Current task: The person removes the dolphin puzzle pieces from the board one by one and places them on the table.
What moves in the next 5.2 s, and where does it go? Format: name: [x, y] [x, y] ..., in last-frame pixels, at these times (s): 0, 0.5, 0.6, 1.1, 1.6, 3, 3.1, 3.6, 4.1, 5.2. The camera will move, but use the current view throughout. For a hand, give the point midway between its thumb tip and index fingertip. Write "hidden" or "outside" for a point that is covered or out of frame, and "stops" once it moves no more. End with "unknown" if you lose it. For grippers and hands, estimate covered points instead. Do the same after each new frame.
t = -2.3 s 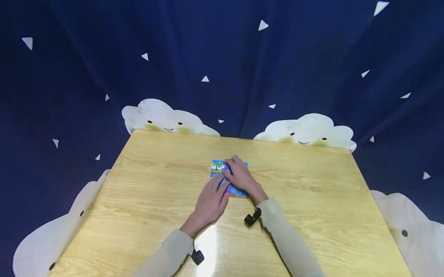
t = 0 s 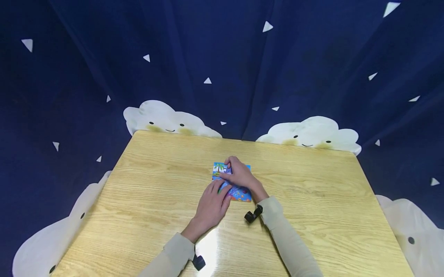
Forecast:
palm tree puzzle piece: [220, 168] [220, 169] [220, 168] [219, 168] [220, 167] [219, 165] [219, 165] [219, 164] [222, 162] [255, 161]
right hand: [224, 170] [225, 170] [225, 170] [224, 169] [225, 167] [225, 164] [225, 164] [225, 164] [227, 162] [261, 160]

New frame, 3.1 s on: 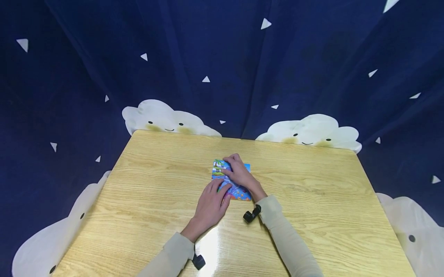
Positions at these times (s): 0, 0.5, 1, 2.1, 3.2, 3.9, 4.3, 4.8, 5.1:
palm tree puzzle piece: [219, 164] [219, 163] [222, 161] [255, 159] [259, 158] stops
right hand: [224, 163] [224, 163] [227, 161] [261, 159] [265, 158] [265, 157] [265, 156] [258, 156] [239, 170]

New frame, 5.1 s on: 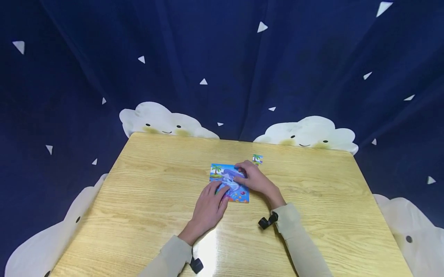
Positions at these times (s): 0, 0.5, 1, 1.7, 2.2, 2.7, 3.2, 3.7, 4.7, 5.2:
purple dolphin head puzzle piece: [230, 170] [230, 170] [230, 170] [230, 170] [230, 170] [230, 170] [228, 171] [227, 172] [234, 172] [245, 167]
right hand: [236, 172] [233, 173] [232, 173] [233, 174] [233, 173] [233, 173] [229, 174] [230, 175] [237, 174] [250, 169]

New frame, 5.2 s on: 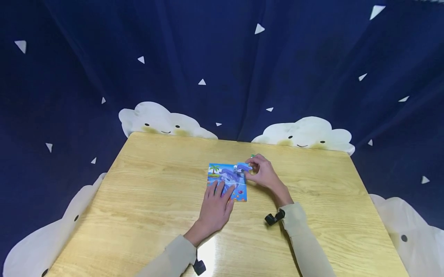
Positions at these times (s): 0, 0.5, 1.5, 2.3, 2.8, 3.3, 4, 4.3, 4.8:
purple dolphin head puzzle piece: [243, 167] [264, 162] [271, 162] stops
right hand: [248, 168] [268, 164] [274, 162] [276, 163] [261, 168] [246, 173] stops

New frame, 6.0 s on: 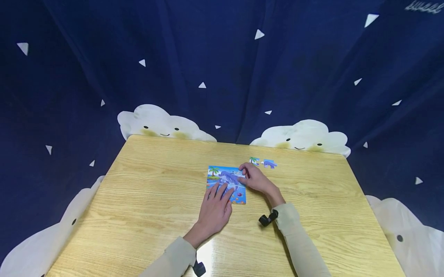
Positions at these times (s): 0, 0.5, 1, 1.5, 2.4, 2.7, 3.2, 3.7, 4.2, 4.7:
blue sky corner puzzle piece: [239, 173] [239, 173] [239, 173] [239, 173] [240, 172] [239, 171] [239, 170] [242, 173] [246, 176] [266, 171]
right hand: [240, 174] [240, 176] [240, 176] [240, 176] [240, 170] [240, 170] [242, 169] [245, 175] [249, 177] [269, 171]

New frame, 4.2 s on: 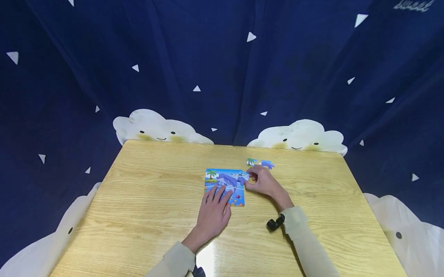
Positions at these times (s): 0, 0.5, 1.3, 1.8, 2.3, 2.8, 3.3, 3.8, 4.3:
blue sky corner puzzle piece: [243, 178] [264, 172] [281, 166] stops
right hand: [247, 178] [266, 172] [285, 168] [283, 166] [285, 166] [272, 166] [245, 173] [222, 181] [218, 185]

